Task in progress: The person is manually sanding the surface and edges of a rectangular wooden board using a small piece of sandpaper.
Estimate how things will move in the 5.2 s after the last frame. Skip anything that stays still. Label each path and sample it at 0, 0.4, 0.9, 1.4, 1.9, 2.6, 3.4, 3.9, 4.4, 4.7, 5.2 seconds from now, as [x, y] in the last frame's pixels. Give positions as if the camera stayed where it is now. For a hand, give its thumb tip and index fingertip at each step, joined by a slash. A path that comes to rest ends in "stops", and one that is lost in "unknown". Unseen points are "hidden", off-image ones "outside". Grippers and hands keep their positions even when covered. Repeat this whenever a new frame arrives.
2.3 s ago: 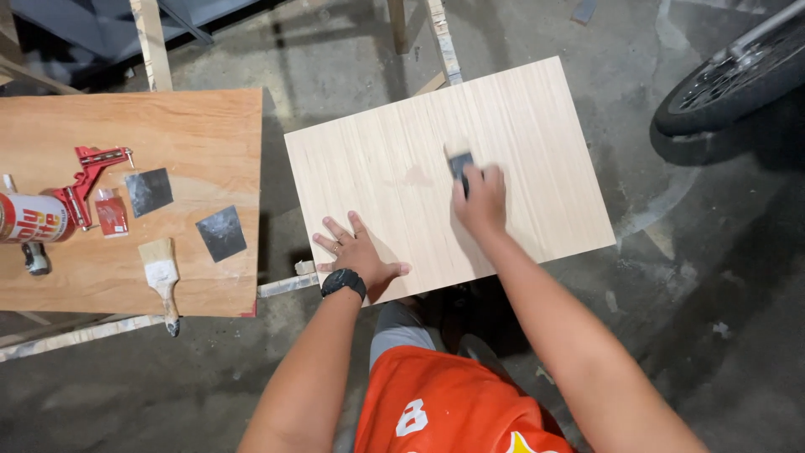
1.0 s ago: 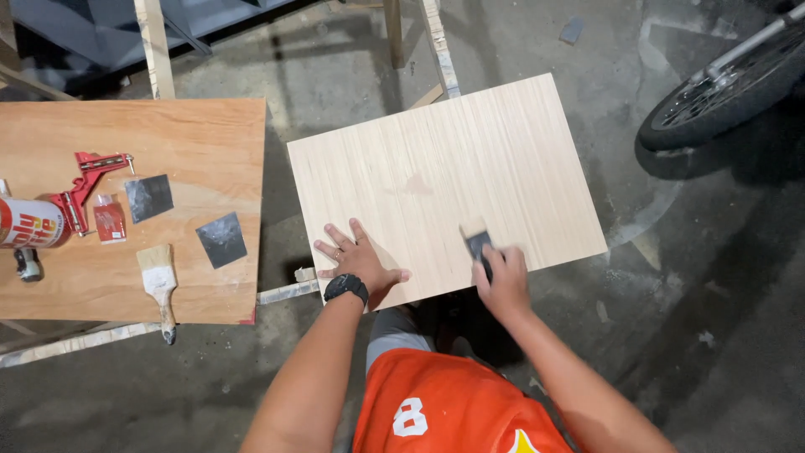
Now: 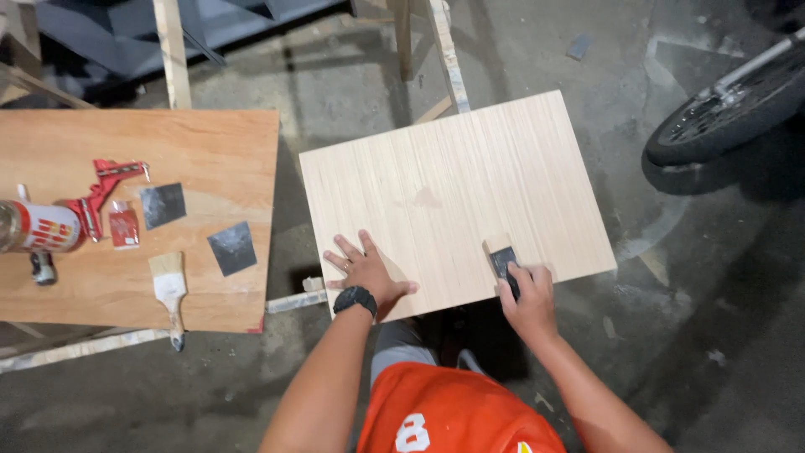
wooden sanding block wrapped in dark sandpaper: [509, 276] [476, 176] [516, 317] [559, 302] [554, 295] [598, 342] [576, 316] [564, 309] [487, 283] [475, 224] [496, 298]
left hand: [416, 289]/[359, 232] [414, 288]/[358, 231] [417, 288]/[358, 229] [420, 288]/[366, 238] [420, 303]/[415, 289] [502, 310]/[482, 257] [503, 332]/[506, 302] [401, 264]/[374, 231] [423, 291]/[361, 237] [424, 289]/[360, 232] [425, 285]/[362, 228]
right hand: [502, 282]/[509, 267] [470, 179]/[479, 168] [509, 322]/[514, 307] [552, 298]/[565, 287] [546, 288]/[559, 277] [609, 331]/[616, 323] [591, 303]/[584, 296] [576, 297]/[568, 289] [481, 286]/[481, 265] [466, 229]/[468, 207] [489, 306]/[488, 286]

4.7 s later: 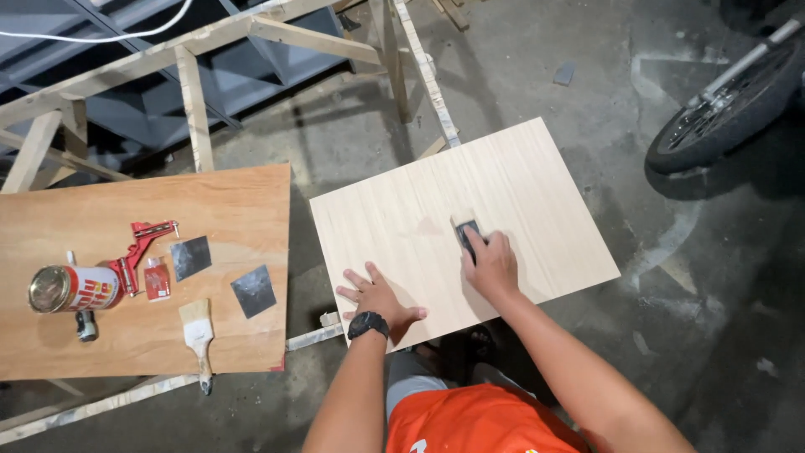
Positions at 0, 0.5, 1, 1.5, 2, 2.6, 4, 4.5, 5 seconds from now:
wooden sanding block wrapped in dark sandpaper: [474, 248] [503, 318] [450, 184] [500, 313] [543, 356] [471, 242] [515, 317] [493, 284] [445, 155]
left hand: [429, 314]/[365, 265] [430, 310]/[366, 261] [430, 310]/[366, 261] [429, 314]/[366, 264] [425, 318]/[365, 268] [426, 312]/[366, 262] [436, 315]/[380, 270] stops
right hand: [466, 253]/[466, 232] [497, 326]/[494, 306] [443, 188]/[442, 172] [492, 319]/[488, 299] [535, 355]/[538, 334] [466, 247]/[465, 231] [510, 324]/[506, 304] [488, 292]/[483, 275] [439, 163]/[436, 148]

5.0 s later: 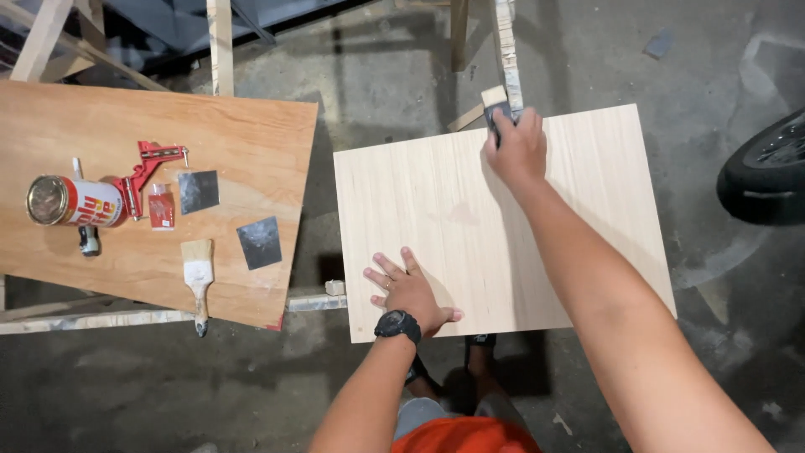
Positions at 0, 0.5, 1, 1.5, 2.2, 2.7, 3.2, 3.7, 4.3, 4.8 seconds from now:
wooden sanding block wrapped in dark sandpaper: [503, 128] [518, 295] [506, 222] [500, 167] [580, 382] [512, 259] [501, 147] [505, 318] [488, 123] [512, 318]
right hand: [494, 136]/[495, 117] [509, 303]/[508, 280] [497, 227]/[499, 207] [491, 175]/[494, 152] [571, 379]/[585, 360] [503, 263]/[508, 243] [488, 152]/[494, 131] [496, 323]/[499, 300] [479, 129]/[481, 107] [502, 324]/[507, 300]

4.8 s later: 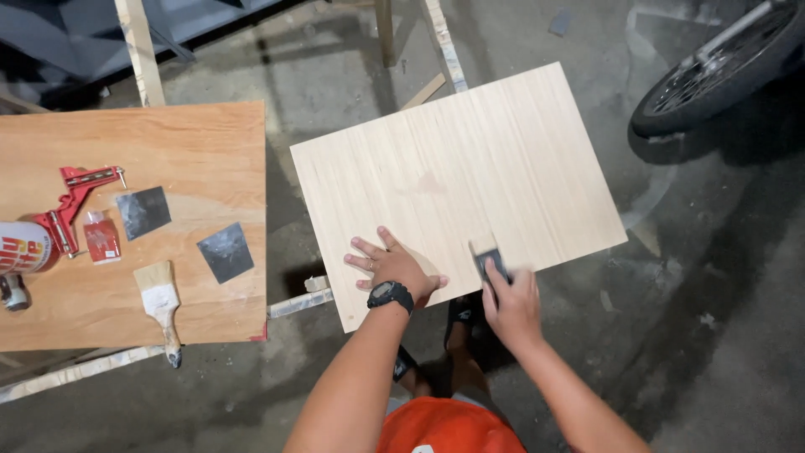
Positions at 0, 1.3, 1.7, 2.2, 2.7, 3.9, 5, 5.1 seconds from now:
wooden sanding block wrapped in dark sandpaper: [494, 278] [483, 257] [436, 97] [502, 276] [457, 151] [522, 285] [513, 235] [528, 268]
right hand: [486, 286]/[486, 263] [477, 263]/[474, 245] [432, 107]/[427, 87] [497, 286]/[494, 264] [455, 159]/[447, 139] [513, 290]/[513, 269] [508, 243]/[504, 223] [523, 278]/[522, 257]

